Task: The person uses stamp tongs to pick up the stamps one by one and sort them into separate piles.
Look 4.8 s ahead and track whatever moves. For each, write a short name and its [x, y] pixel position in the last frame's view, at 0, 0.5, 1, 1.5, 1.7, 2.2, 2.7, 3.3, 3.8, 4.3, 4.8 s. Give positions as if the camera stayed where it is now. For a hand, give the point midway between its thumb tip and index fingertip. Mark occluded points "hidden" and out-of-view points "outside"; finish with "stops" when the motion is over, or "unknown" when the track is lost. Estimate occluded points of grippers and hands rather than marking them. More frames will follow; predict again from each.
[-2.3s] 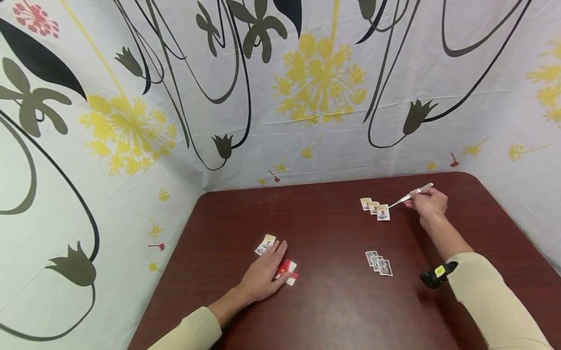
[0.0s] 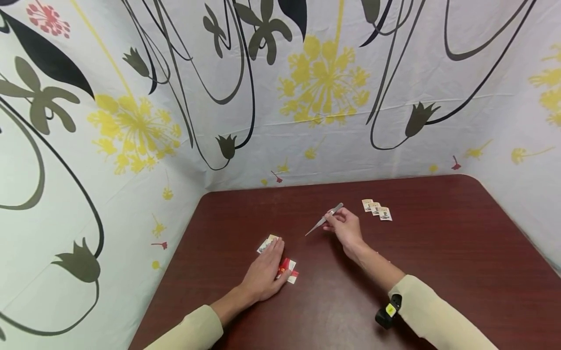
metal stamp tongs: [324, 220] [314, 220] [310, 224] [306, 225] [305, 225] [307, 224] [305, 225] [307, 225] [312, 222] [314, 221] [323, 216]
yellow and white stamp: [272, 240] [276, 241] [284, 239] [284, 239] [284, 239] [284, 239] [284, 239] [285, 239] [289, 236] [290, 236] [298, 230]
right hand: [332, 214] [321, 215] [317, 218] [314, 220] [313, 220] [314, 219] [312, 221] [314, 220] [318, 218] [320, 217] [330, 212]

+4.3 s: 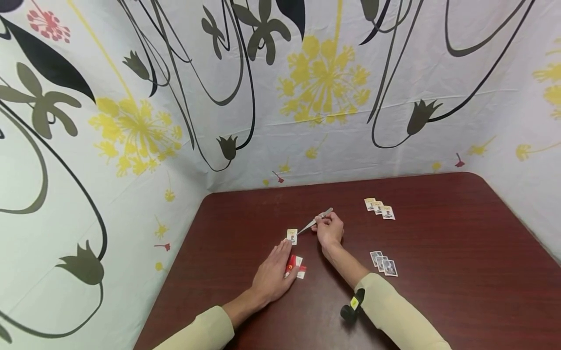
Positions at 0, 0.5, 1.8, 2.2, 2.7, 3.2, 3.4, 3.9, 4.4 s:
metal stamp tongs: [316, 221] [324, 216] [425, 197] [425, 197] [425, 198] [428, 193] [412, 193] [353, 217] [320, 228]
yellow and white stamp: [292, 236] [300, 231] [396, 215] stops
right hand: [322, 217] [332, 211] [432, 193] [431, 194] [432, 194] [435, 189] [420, 189] [362, 211] [328, 223]

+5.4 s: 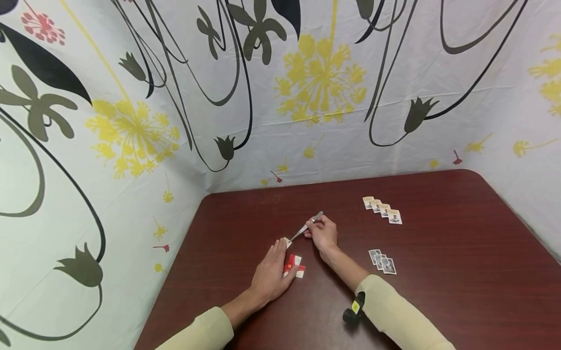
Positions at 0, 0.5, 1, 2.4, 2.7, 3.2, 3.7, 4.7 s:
metal stamp tongs: [306, 227] [310, 224] [311, 224] [350, 207] [385, 203] [431, 205] [438, 207] [438, 206]
yellow and white stamp: [288, 243] [287, 243] [288, 243] [323, 223] [355, 218] [397, 220] [406, 222] [406, 222]
right hand: [313, 222] [317, 219] [318, 220] [357, 204] [393, 200] [437, 202] [443, 202] [445, 202]

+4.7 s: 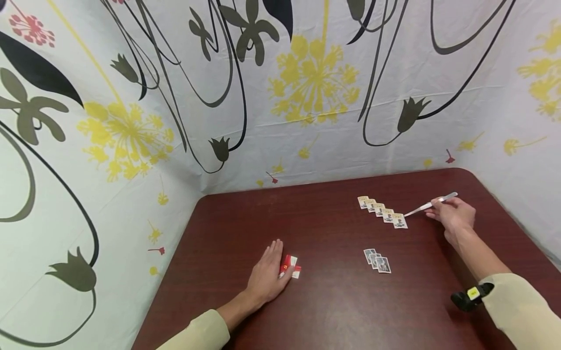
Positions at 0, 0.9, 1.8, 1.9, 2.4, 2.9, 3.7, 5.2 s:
metal stamp tongs: [431, 204] [427, 201] [334, 242] [332, 243] [323, 244] [314, 243] [312, 244] [317, 240]
right hand: [438, 201] [435, 197] [341, 235] [339, 236] [330, 238] [320, 237] stops

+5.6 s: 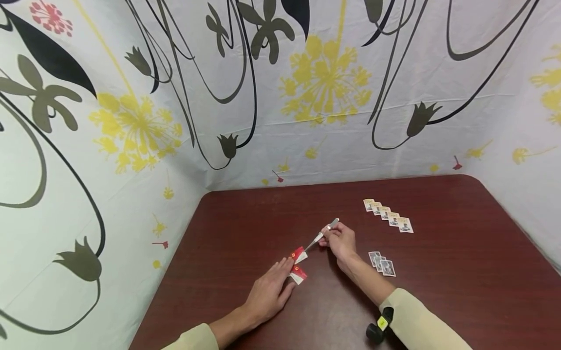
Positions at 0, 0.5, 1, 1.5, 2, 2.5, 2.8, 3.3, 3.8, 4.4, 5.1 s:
metal stamp tongs: [322, 235] [319, 211] [306, 207] [303, 204] [309, 204] [311, 227] [317, 245] [319, 254] [321, 254] stops
red and white stamp: [299, 256] [294, 223] [281, 214] stops
right hand: [328, 229] [327, 208] [315, 204] [312, 202] [317, 201] [318, 220] [324, 238] [326, 248] [328, 249] stops

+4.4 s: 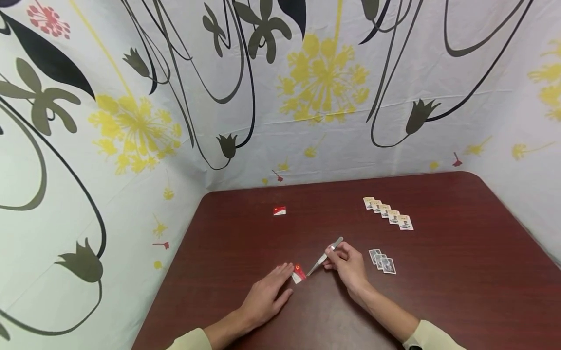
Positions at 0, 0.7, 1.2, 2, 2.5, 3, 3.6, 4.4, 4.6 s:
metal stamp tongs: [325, 256] [323, 257] [326, 246] [331, 231] [325, 206] [311, 200] stops
red and white stamp: [298, 274] [298, 274] [300, 266] [305, 246] [299, 219] [288, 214] stops
left hand: [298, 279] [299, 279] [298, 278] [300, 267] [302, 262] stops
right hand: [332, 250] [329, 251] [333, 242] [338, 226] [332, 202] [319, 195] stops

